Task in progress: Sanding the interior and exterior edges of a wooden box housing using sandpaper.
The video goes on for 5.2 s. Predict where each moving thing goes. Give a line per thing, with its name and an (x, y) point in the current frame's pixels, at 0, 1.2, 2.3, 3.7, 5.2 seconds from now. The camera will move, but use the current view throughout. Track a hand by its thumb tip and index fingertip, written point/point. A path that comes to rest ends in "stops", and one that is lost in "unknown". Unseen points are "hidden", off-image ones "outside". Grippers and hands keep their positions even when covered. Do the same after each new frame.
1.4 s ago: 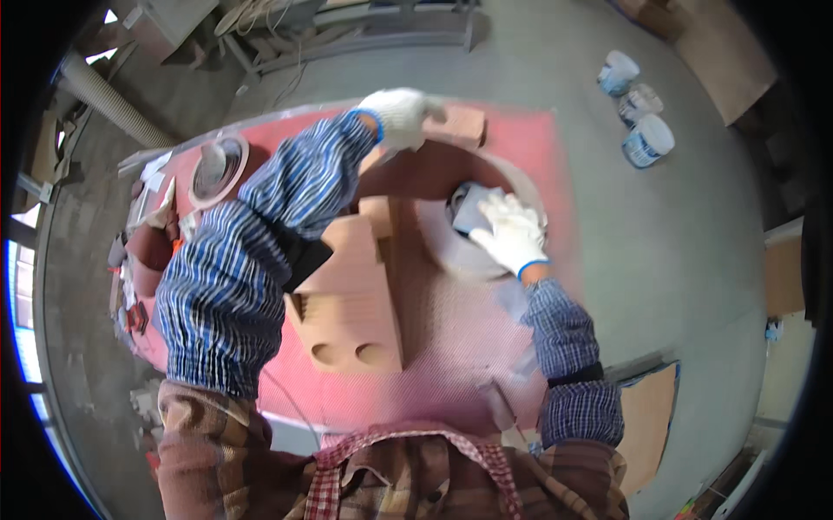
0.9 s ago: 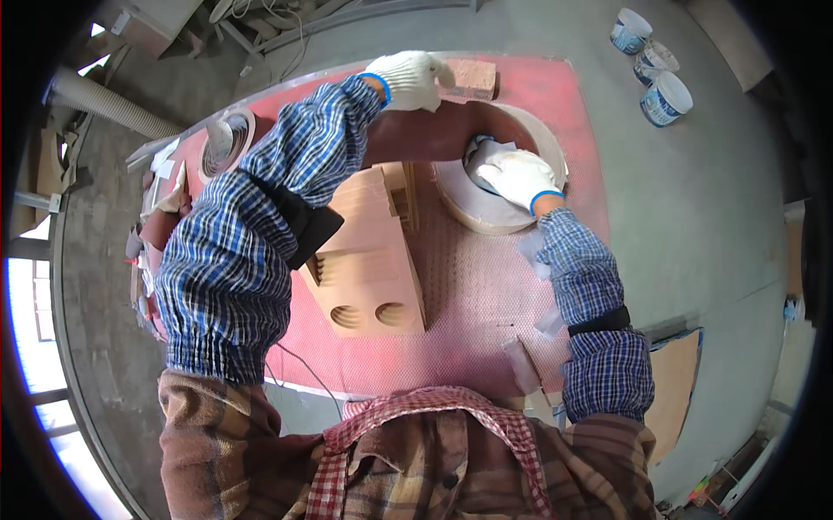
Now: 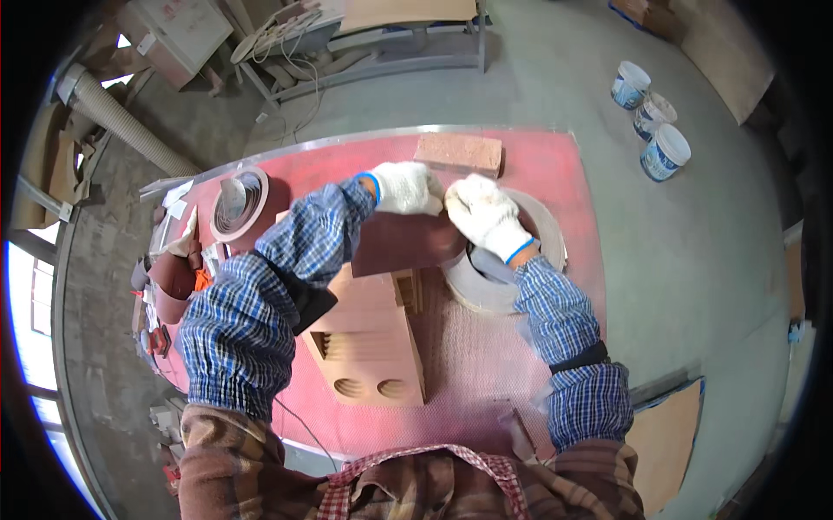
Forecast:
maroon sandpaper sheet with printed backing: (397, 242) (387, 210) (348, 243) (418, 432) (456, 413)
stack of wooden panels with cutouts: (364, 338) (364, 338) (364, 338) (364, 338) (365, 359)
left hand: (435, 211)/(435, 203) (449, 225)/(446, 220) (246, 238)/(249, 214) (384, 452)/(407, 438) (318, 364)/(313, 336)
right hand: (450, 201)/(453, 199) (452, 196)/(451, 194) (471, 362)/(480, 252) (408, 480)/(395, 466) (402, 388)/(428, 354)

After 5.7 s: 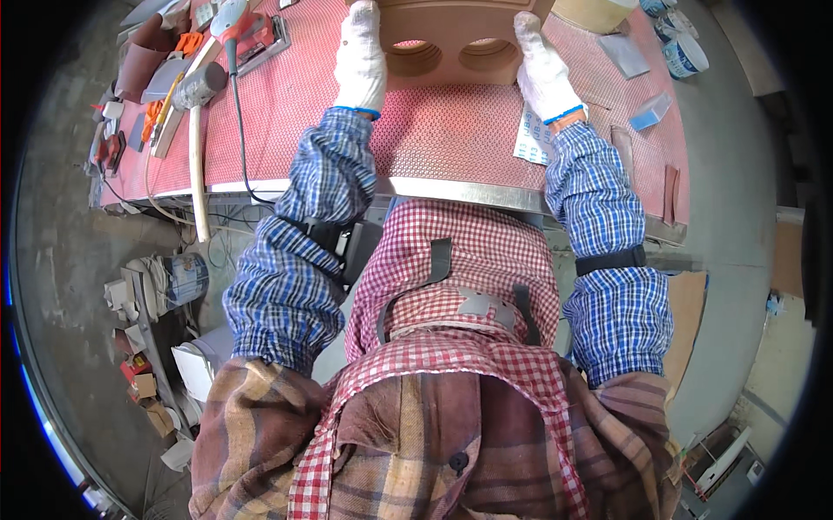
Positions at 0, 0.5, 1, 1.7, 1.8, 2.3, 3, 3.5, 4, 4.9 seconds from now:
maroon sandpaper sheet with printed backing: (531, 138) (531, 138) (531, 138) (531, 138) (531, 138) (531, 138) (531, 138) (531, 138) (538, 129) (528, 168)
stack of wooden panels with cutouts: (450, 29) (456, 45) (493, 2) (553, 35) (549, 39) (549, 53) (549, 46) (563, 40) (576, 28) (579, 36)
left hand: (356, 16)/(360, 27) (370, 35)/(371, 45) (411, 20)/outside (474, 25)/(458, 18) (480, 26)/(457, 18) (474, 35)/(458, 37) (489, 32)/outside (534, 26)/(515, 4) outside outside
right hand: (517, 23)/(521, 40) (537, 43)/(526, 78) (568, 22)/(553, 41) (604, 76)/(584, 97) (603, 82)/(589, 98) (610, 85)/(594, 75) (613, 84)/(583, 106) (628, 98)/(605, 116) (523, 168)/(546, 132) (527, 209)/(519, 165)

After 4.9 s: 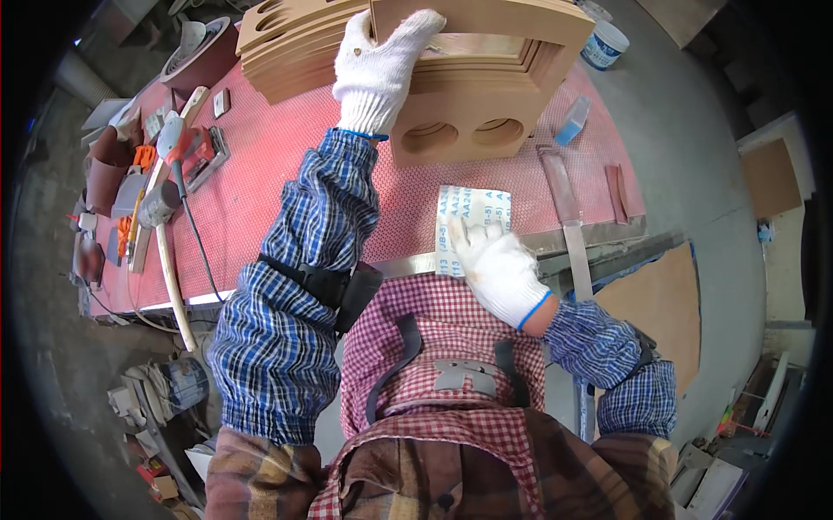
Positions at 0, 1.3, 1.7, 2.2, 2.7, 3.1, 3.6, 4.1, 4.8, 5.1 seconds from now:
maroon sandpaper sheet with printed backing: (471, 221) (428, 148) (426, 138) (417, 141) (420, 137) (421, 137) (427, 140) (422, 139) (435, 136) (427, 142)
stack of wooden panels with cutouts: (471, 81) (479, 82) (480, 92) (465, 98) (467, 96) (459, 93) (467, 93) (472, 94) (480, 83) (481, 85)
left hand: (415, 22)/(396, 15) (428, 14)/(394, 6) (423, 14)/(407, 6) (392, 16)/(384, 0) (406, 30)/(387, 13) (386, 53)/(356, 28) (400, 75)/(369, 50) (437, 67)/(400, 51) (441, 71)/(400, 59) (440, 72)/(396, 63)
right hand: (478, 262)/(460, 222) (408, 190)/(413, 144) (401, 153)/(414, 143) (409, 163)/(407, 147) (409, 155)/(408, 144) (401, 167)/(409, 165) (403, 171)/(405, 162) (412, 156)/(415, 140) (409, 158)/(412, 153) (425, 167)/(425, 153)

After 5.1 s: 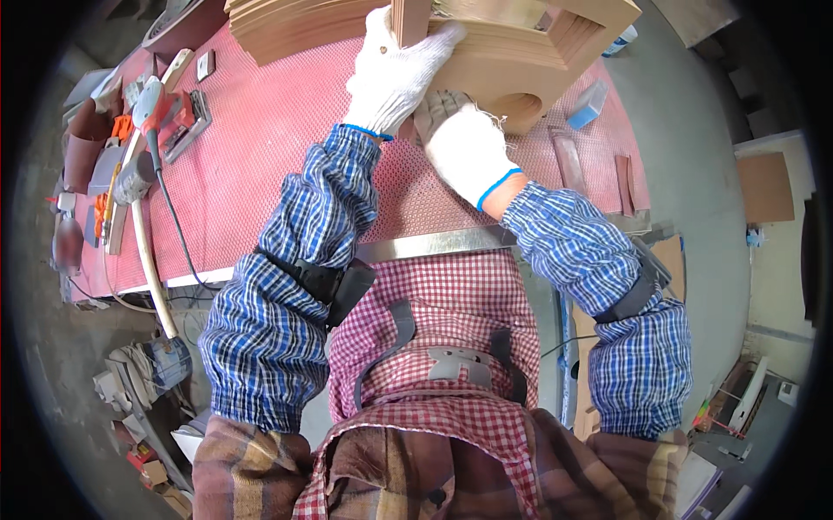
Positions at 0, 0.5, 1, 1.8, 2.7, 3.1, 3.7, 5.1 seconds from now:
maroon sandpaper sheet with printed backing: (435, 110) (486, 194) (522, 192) outside outside outside outside (559, 108)
stack of wooden panels with cutouts: (500, 55) (494, 53) (489, 42) (474, 24) (474, 17) (464, 13) (475, 15) (471, 68)
thinner stack of wooden panels with cutouts: hidden hidden hidden hidden (218, 83) (289, 19) (306, 38) (306, 38)
left hand: (457, 36)/(406, 23) (462, 36)/(405, 20) (454, 39)/(407, 24) (414, 32)/(384, 10) (159, 108)/(168, 110) (235, 16)/(228, 27) (403, 83)/(389, 49) (408, 118)/(388, 81)
right hand: (428, 138)/(428, 123) (478, 240)/(458, 194) (508, 233)/(499, 190) outside outside outside outside (514, 123)/(535, 133)

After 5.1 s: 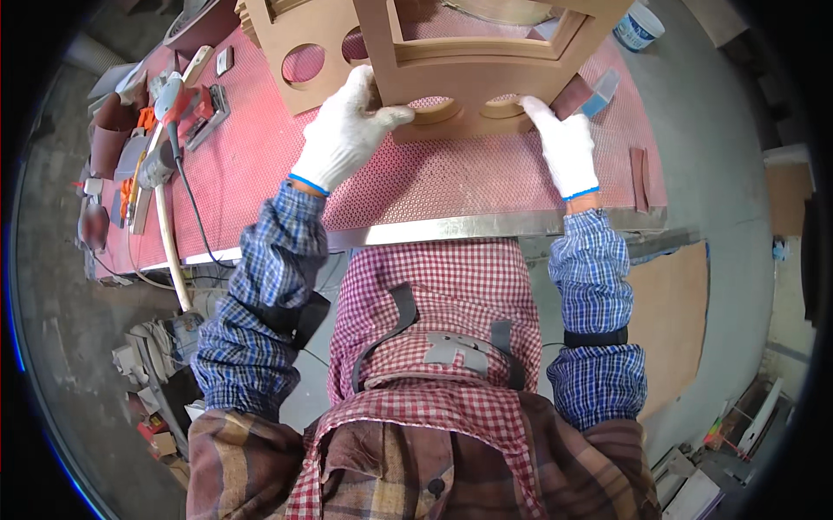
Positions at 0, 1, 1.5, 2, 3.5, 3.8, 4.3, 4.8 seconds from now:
maroon sandpaper sheet with printed backing: (570, 99) (567, 98) (573, 129) (563, 102) (491, 176) (480, 175) (514, 162) (511, 174)
left hand: (410, 109)/(391, 73) (405, 92)/(380, 82) (409, 97)/(393, 80) (412, 90)/(406, 79) (412, 98)/(397, 78) stops
right hand: (521, 114)/(547, 125) (539, 100)/(541, 118) (534, 133)/(555, 149) (529, 106)/(542, 122) (484, 201)/(499, 176) (480, 191)/(488, 149) (506, 172)/(548, 137) (512, 250)/(515, 167)

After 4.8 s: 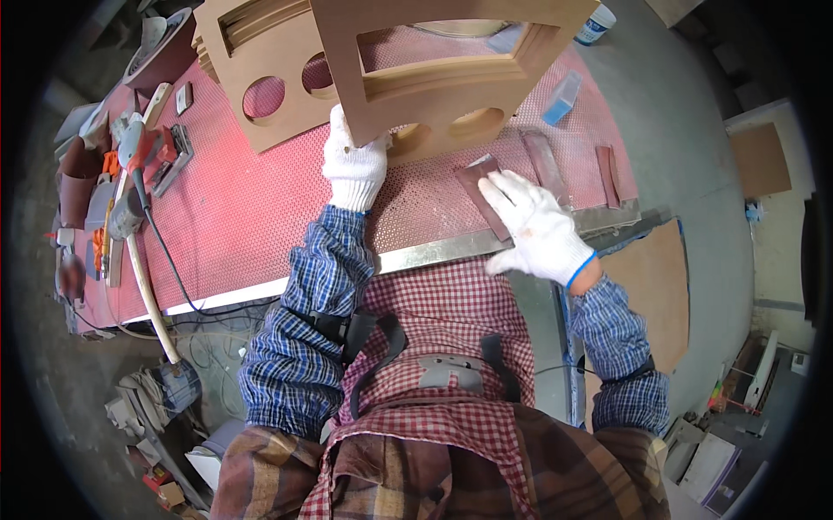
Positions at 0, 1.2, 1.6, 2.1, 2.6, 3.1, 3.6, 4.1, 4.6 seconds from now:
maroon sandpaper sheet with printed backing: (484, 190) (475, 137) (462, 136) (474, 127) (467, 131) (460, 135) (456, 133) (452, 132) (458, 136)
stack of wooden panels with cutouts: (440, 75) (438, 77) (433, 77) (441, 79) (434, 77) (429, 75) (444, 44) (432, 46) (435, 49)
left hand: (379, 122)/(364, 105) (379, 121)/(365, 104) (372, 123)/(375, 128) (382, 120)/(368, 104) (379, 123)/(366, 106) (387, 126)/(371, 108) (477, 104)/(465, 59) (471, 99)/(443, 71) (475, 98)/(446, 64)
right hand: (493, 264)/(487, 182) (484, 192)/(480, 146) (456, 164)/(461, 129) (461, 145)/(461, 127) (469, 147)/(462, 127) (456, 150)/(455, 121) (460, 150)/(455, 128) (439, 146)/(445, 122) (455, 145)/(454, 126)

